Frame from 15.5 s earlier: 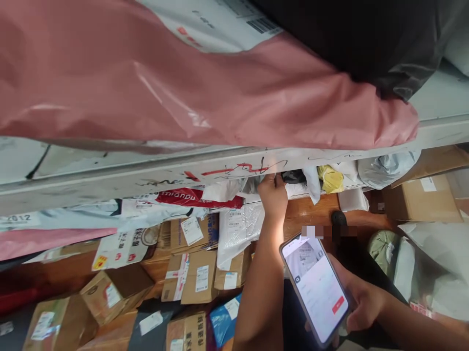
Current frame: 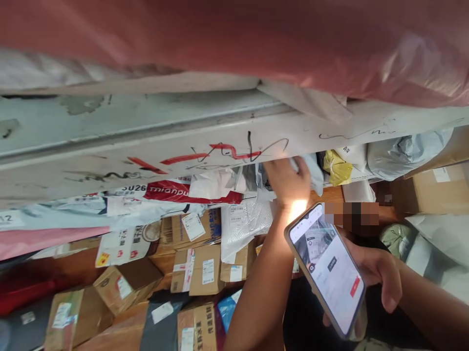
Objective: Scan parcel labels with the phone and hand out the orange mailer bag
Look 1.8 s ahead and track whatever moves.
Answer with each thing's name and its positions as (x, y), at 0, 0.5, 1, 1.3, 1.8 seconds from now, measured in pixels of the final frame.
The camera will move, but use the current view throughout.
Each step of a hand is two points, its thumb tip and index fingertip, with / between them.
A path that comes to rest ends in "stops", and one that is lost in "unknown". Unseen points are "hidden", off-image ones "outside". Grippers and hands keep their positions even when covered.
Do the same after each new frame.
smartphone: hidden (340, 227) (324, 217) (320, 194) (319, 190)
light blue mailer bag: (312, 173) (285, 160) stops

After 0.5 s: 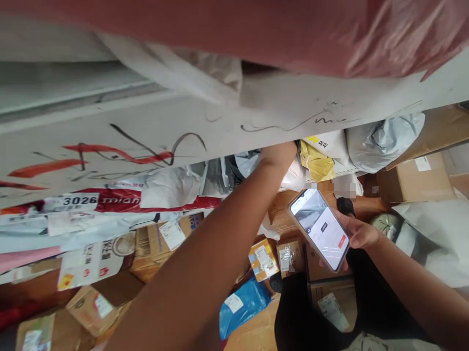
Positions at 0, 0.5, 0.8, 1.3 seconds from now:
smartphone: (320, 227) (304, 217) (298, 193) (297, 189)
right hand: (350, 247)/(309, 211) (315, 236)/(303, 203) (302, 211)/(297, 186) (300, 208)/(296, 184)

